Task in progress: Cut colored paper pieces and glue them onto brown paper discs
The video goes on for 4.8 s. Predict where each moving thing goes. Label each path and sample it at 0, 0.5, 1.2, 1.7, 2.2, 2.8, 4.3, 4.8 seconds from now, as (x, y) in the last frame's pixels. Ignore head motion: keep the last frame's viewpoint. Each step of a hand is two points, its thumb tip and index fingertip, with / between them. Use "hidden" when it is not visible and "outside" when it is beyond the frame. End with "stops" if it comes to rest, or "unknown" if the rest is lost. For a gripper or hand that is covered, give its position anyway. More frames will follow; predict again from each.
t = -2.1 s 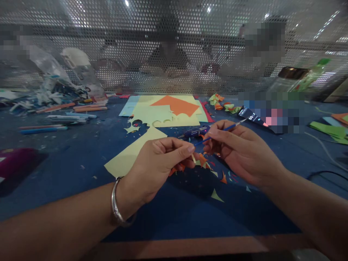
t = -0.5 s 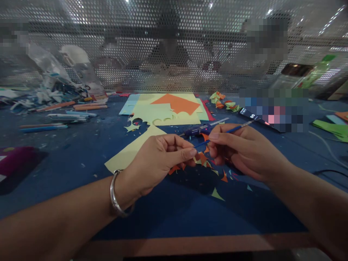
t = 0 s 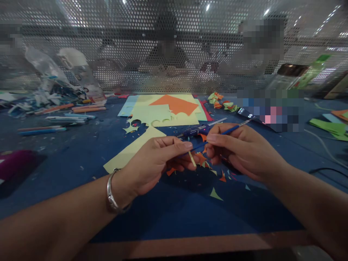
narrow yellow paper strip: (192, 158) (192, 157) (191, 155) (190, 154) (189, 153) (184, 147) (179, 138) (180, 138)
left hand: (199, 142)/(192, 157) (199, 148)/(191, 149) (196, 149)/(189, 147) (195, 152)/(188, 145) (194, 153)/(188, 148) (193, 152)/(187, 136) (187, 140)/(173, 127) (189, 141)/(174, 128)
right hand: (207, 138)/(213, 149) (206, 137)/(213, 148) (205, 138)/(211, 147) (204, 140)/(210, 149) (203, 140)/(209, 150) (207, 134)/(213, 143) (215, 127)/(220, 139) (214, 127)/(221, 139)

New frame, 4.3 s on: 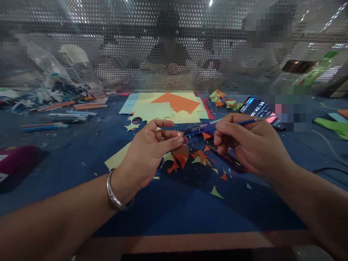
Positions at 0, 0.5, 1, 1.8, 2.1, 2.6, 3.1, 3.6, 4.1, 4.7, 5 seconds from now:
thin blue paintbrush: (224, 126) (225, 126) (225, 126) (225, 126) (225, 127) (221, 141) (231, 139) (217, 140) (213, 144) hidden hidden
narrow yellow paper strip: (180, 135) (181, 135) (181, 135) (181, 135) (182, 136) (179, 135) (185, 141) (185, 141) (185, 142) (187, 144) (191, 148)
left hand: (188, 137)/(174, 124) (190, 138)/(175, 125) (189, 139)/(175, 126) (186, 139)/(175, 126) (186, 139)/(176, 127) (183, 135)/(174, 127) (188, 137)/(180, 134) (188, 140)/(180, 132) (189, 140)/(181, 134) (192, 144)/(184, 137) (195, 148)/(187, 140)
right hand: (216, 124)/(222, 136) (216, 124)/(222, 137) (216, 125)/(220, 136) (215, 124)/(221, 136) (215, 125)/(220, 137) (205, 149)/(222, 160) (208, 142)/(213, 153) (206, 154)/(225, 163) (207, 158)/(230, 162) (198, 149)/(201, 153) (197, 150)/(193, 152)

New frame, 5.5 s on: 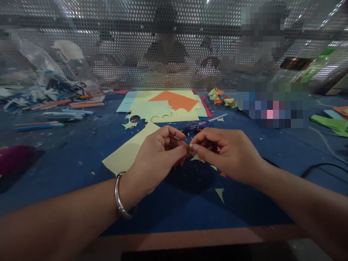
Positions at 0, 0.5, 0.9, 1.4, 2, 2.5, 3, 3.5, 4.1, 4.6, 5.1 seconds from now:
narrow yellow paper strip: (191, 146) (190, 146) (189, 146) (189, 144) (193, 146) (190, 143) (189, 142) (190, 141) (176, 130) (184, 148) (191, 171)
left hand: (195, 147)/(186, 140) (196, 147)/(187, 139) (195, 148)/(188, 140) (194, 144)/(188, 140) (200, 149)/(190, 139) (197, 148)/(187, 139) (199, 145)/(187, 138) (197, 143)/(185, 134) (183, 131)/(171, 126) (185, 148)/(183, 145) (187, 161)/(195, 155)
right hand: (197, 147)/(195, 152) (196, 148)/(195, 152) (197, 147)/(196, 153) (196, 146)/(195, 151) (197, 143)/(196, 147) (197, 143)/(196, 147) (197, 143)/(196, 147) (197, 143)/(197, 146) (208, 130)/(207, 133) (210, 129)/(209, 132) (205, 139)/(206, 144)

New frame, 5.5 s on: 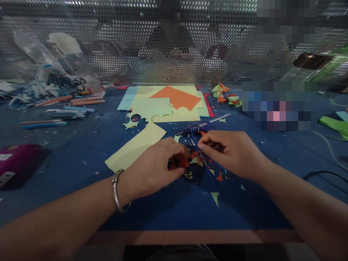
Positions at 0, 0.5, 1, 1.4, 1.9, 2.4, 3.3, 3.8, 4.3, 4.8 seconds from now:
brown paper disc with orange and green pieces: (182, 157) (188, 149) (191, 150) (191, 150) (192, 151) (190, 152) (188, 154) (188, 156) (191, 157) (191, 158)
left hand: (182, 168)/(188, 162) (184, 151)/(186, 147) (185, 152)/(189, 151) (189, 157)/(190, 132) (181, 163)/(188, 155) (194, 150)/(188, 139) (188, 150)/(187, 145) (185, 152)/(188, 148) (189, 154)/(191, 148) (189, 157)/(191, 155)
right hand: (203, 145)/(205, 151) (199, 146)/(200, 152) (197, 147)/(199, 153) (199, 148)/(201, 155) (203, 144)/(207, 152) (201, 147)/(202, 156) (199, 152)/(197, 155) (198, 157)/(195, 157) (199, 157)/(196, 160) (200, 158)/(196, 161)

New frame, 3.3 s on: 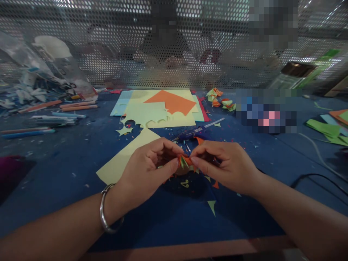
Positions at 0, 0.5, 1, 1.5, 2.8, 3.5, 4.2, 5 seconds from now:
brown paper disc with orange and green pieces: (184, 164) (184, 165) (187, 167) (188, 167) (185, 171) (184, 185) (189, 163) (185, 165)
left hand: (185, 159)/(183, 154) (181, 161)/(184, 157) (185, 163)/(188, 157) (185, 166)/(187, 164) (187, 164)/(184, 158) (187, 177)/(190, 164) (181, 165)/(183, 166) (182, 161)/(182, 160)
right hand: (195, 160)/(194, 163) (194, 165)/(191, 165) (196, 166)/(192, 169) (196, 166)/(193, 170) (195, 172)/(192, 173) (195, 187)/(189, 186) (197, 162)/(195, 161) (196, 165)/(194, 165)

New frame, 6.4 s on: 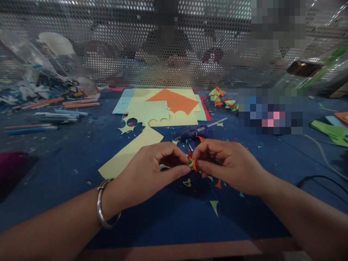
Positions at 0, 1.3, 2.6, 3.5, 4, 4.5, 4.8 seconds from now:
left hand: (194, 167)/(189, 165) (187, 165)/(185, 161) (184, 163)/(186, 164) (182, 166)/(184, 168) (179, 169)/(184, 172) stops
right hand: (199, 164)/(197, 163) (196, 162)/(191, 162) (196, 160)/(190, 162) (195, 163)/(191, 169) (197, 165)/(194, 171) stops

